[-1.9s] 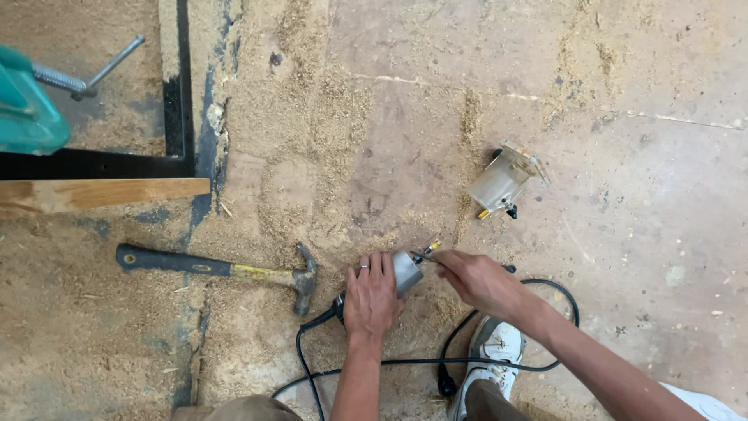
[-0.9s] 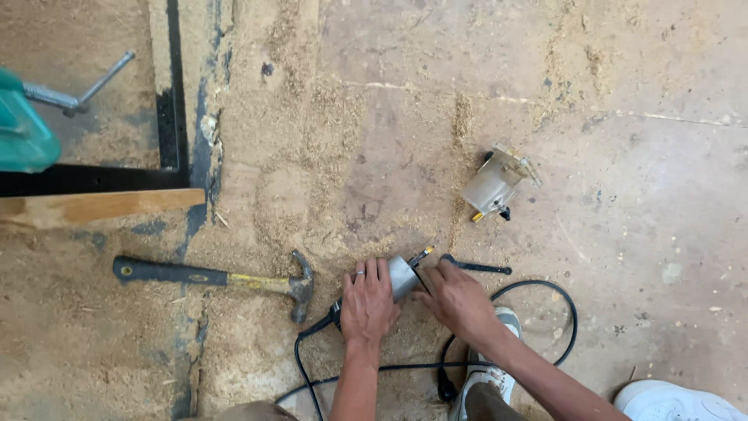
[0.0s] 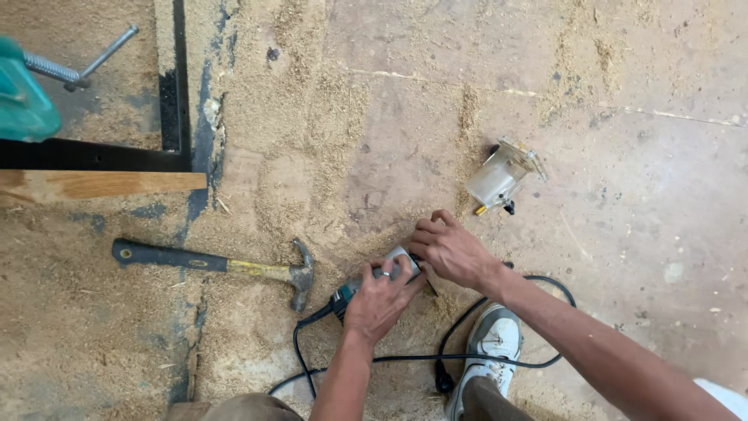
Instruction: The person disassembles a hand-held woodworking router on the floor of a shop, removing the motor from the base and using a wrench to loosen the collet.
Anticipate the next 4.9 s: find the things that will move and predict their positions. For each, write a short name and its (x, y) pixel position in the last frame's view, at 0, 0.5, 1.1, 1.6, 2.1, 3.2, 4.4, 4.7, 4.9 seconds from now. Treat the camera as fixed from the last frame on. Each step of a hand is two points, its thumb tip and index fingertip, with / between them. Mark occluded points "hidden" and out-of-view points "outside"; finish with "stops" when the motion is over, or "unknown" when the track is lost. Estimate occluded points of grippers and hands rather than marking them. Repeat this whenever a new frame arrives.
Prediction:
silver and teal corded router motor: (374, 283) (375, 282) (377, 284) (377, 282) (377, 283) (393, 334) (348, 318) stops
dark open-end wrench with slim handle: (487, 262) (487, 262) (487, 262) (487, 262) (486, 266) (445, 307) (479, 307) (482, 320) (507, 342)
short flat black spanner: (430, 285) (430, 285) (430, 285) (430, 285) (430, 285) (423, 299) (434, 307) stops
small yellow-tipped router bit: (428, 245) (428, 245) (427, 247) (429, 244) (423, 244) (414, 272) hidden hidden hidden
small dark collet nut: (418, 252) (418, 252) (418, 253) (419, 251) (414, 251) (410, 284) (428, 294) (442, 297) (451, 300)
left hand: (403, 282)/(424, 264) (406, 281)/(427, 267) (407, 286)/(425, 269) (381, 291)/(418, 263) (403, 291)/(380, 254) (415, 338)/(383, 302) (427, 299)/(437, 292) (431, 300)/(449, 289) (443, 304)/(451, 286)
right hand: (419, 252)/(419, 254) (449, 268)/(444, 264) (441, 275)/(432, 271) (441, 291)/(445, 271) (484, 284)/(485, 258) (442, 314)/(445, 323) (463, 309)/(455, 311) (467, 323)/(460, 322) (491, 342)/(479, 341)

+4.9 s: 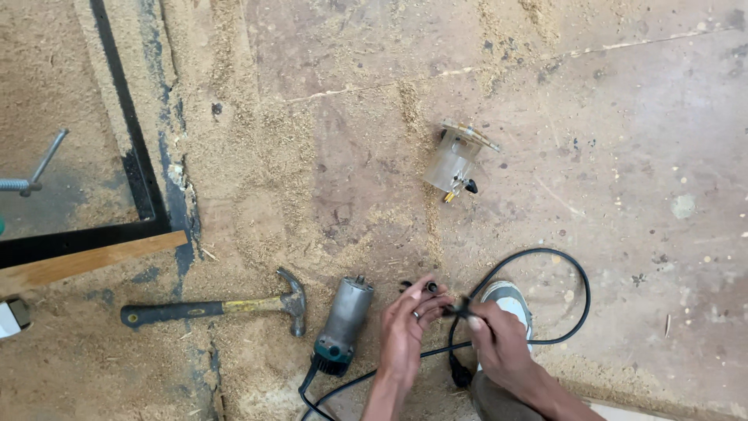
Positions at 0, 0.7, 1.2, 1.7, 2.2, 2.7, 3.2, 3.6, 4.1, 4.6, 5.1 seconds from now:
dark open-end wrench with slim handle: (477, 317) (445, 288) (447, 287) (460, 288) (468, 304) (449, 288) (444, 292) (469, 309) (473, 298) (460, 278) (451, 273)
small yellow-tipped router bit: hidden hidden hidden hidden (421, 273) hidden hidden hidden hidden (425, 280) (440, 283)
small dark collet nut: (431, 288) hidden hidden (433, 284) (435, 284) (431, 282) (432, 285) (433, 287) (430, 285) (433, 294) (439, 302)
left hand: (421, 294)/(431, 274) (384, 290)/(428, 272) (391, 290)/(422, 275) (438, 291)/(438, 276) (411, 283)/(439, 267) (397, 284)/(435, 265) (396, 284)/(440, 272) (396, 282)/(439, 272) (395, 283)/(437, 270) (435, 294)/(426, 283) (449, 310)/(432, 287)
right hand: (474, 321)/(466, 322) (451, 295)/(457, 310) (455, 293)/(463, 306) (467, 295)/(472, 320) (477, 311)/(479, 332) (455, 294)/(459, 311) (450, 299)/(453, 313) (476, 317)/(474, 327) (479, 306)/(474, 321) (451, 291)/(444, 296) (438, 295)/(436, 289)

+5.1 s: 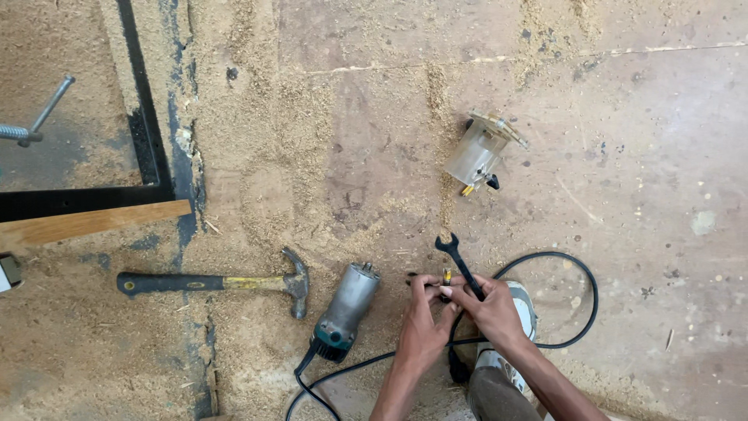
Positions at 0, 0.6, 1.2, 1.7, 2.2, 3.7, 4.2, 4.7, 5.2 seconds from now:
dark open-end wrench with slim handle: (464, 269) (452, 272) (441, 295) (468, 299) (463, 289) (476, 312) (445, 279) (439, 287) (460, 282)
small yellow-tipped router bit: (448, 278) (434, 278) (420, 278) (413, 270) (413, 272) (414, 276) (414, 277) (412, 274) (411, 267)
small dark collet nut: (445, 297) (436, 284) (426, 269) (419, 263) (418, 263) (418, 265) (421, 261) (421, 261) (415, 255)
left hand: (455, 307)/(439, 282) (438, 290)/(436, 275) (416, 282)/(411, 267) (411, 280)/(405, 266) (415, 282)/(409, 269) (414, 286)/(409, 270) (413, 282)/(408, 267) stops
right hand: (445, 290)/(443, 283) (444, 295)/(439, 282) (450, 311)/(445, 311) (459, 307)/(455, 315) (456, 305)/(449, 311) (463, 318)/(467, 342) (451, 301)/(446, 310) (442, 301)/(446, 314) (457, 307)/(462, 325)

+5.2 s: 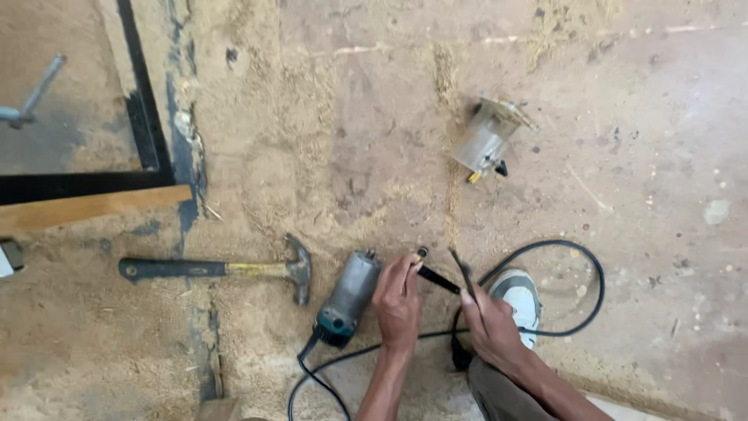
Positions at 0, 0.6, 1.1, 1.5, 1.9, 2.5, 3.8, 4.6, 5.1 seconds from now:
dark open-end wrench with slim handle: (466, 278) (461, 288) (446, 279) (463, 280) (456, 264) (459, 255) stops
small yellow-tipped router bit: (417, 263) (416, 272) (419, 272) (418, 273) (413, 261) (408, 252) stops
longer yellow router bit: (475, 177) (475, 177) (475, 177) (475, 177) (475, 177) (475, 177) hidden (425, 298) (421, 307)
small dark collet nut: (422, 251) (422, 259) (425, 258) (430, 319) (430, 319) hidden (444, 285) hidden hidden
left hand: (415, 275)/(411, 259) (414, 277)/(412, 264) (417, 278)/(413, 263) (416, 279)/(417, 264) (413, 272)/(408, 256) (412, 254)/(406, 239) (454, 286)/(464, 278) (412, 280)/(435, 279) (418, 291)/(436, 296)
right hand: (463, 303)/(468, 321) (457, 305)/(460, 321) (452, 301)/(450, 324) (461, 301)/(460, 319) (460, 287)/(461, 294) (426, 328)/(433, 323) (477, 185)/(485, 187) (458, 286)/(442, 286) (469, 286)/(450, 273)

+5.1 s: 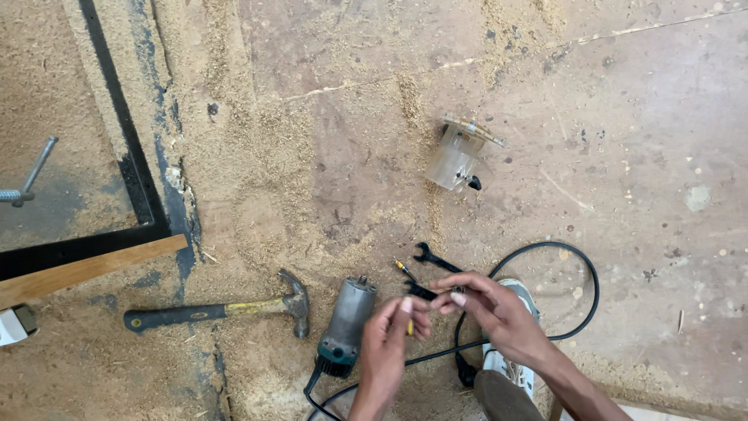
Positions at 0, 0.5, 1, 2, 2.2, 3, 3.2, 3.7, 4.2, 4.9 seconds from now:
longer yellow router bit: (409, 324) (441, 330) (443, 324) (431, 329) (409, 321) (425, 317) (429, 326) (428, 328) (421, 318) hidden
small dark collet nut: hidden (449, 323) hidden hidden (417, 327) (431, 310) (440, 318) (441, 321) (432, 312) (390, 298)
left hand: (408, 308)/(427, 311) (443, 331)/(456, 328) (444, 328)/(460, 324) (429, 316)/(445, 299) (405, 307)/(420, 291) (434, 320)/(444, 302) (441, 323)/(450, 305) (440, 327)/(449, 310) (430, 326)/(435, 300) (393, 310)/(392, 288)
right hand: (455, 298)/(436, 287) (457, 331)/(441, 316) (459, 324)/(447, 307) (438, 322)/(439, 315) (450, 316)/(450, 302) (460, 302)/(454, 290) (454, 314)/(445, 301) (467, 317)/(455, 310) (450, 320)/(442, 292) (462, 281)/(465, 277)

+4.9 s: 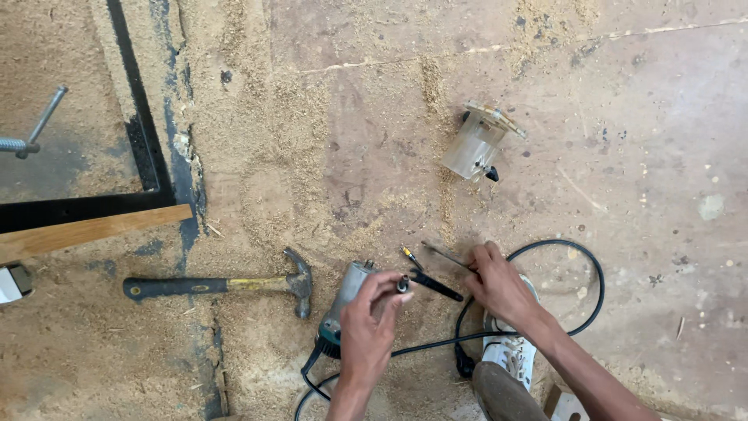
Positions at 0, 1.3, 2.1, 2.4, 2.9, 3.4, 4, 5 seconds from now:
dark open-end wrench with slim handle: (452, 260) (536, 300) (450, 263) (453, 258) stops
longer yellow router bit: hidden hidden hidden (427, 294) (423, 279) (381, 240) stops
small dark collet nut: (402, 285) (420, 295) (415, 291) (410, 288) (410, 292) (372, 257) (373, 254) hidden
left hand: (400, 298)/(401, 277) (416, 305)/(399, 273) (423, 306)/(416, 283) (425, 298)/(410, 278) (414, 299)/(395, 279) (357, 271)/(358, 254) (368, 258)/(373, 248) (381, 255)/(377, 265)
right hand: (469, 275)/(472, 271) (539, 309)/(523, 336) (449, 282)/(451, 257) (432, 305)/(425, 295) (418, 292)/(416, 275) (375, 249)/(373, 235) (377, 251)/(374, 238) (465, 264)/(462, 250)

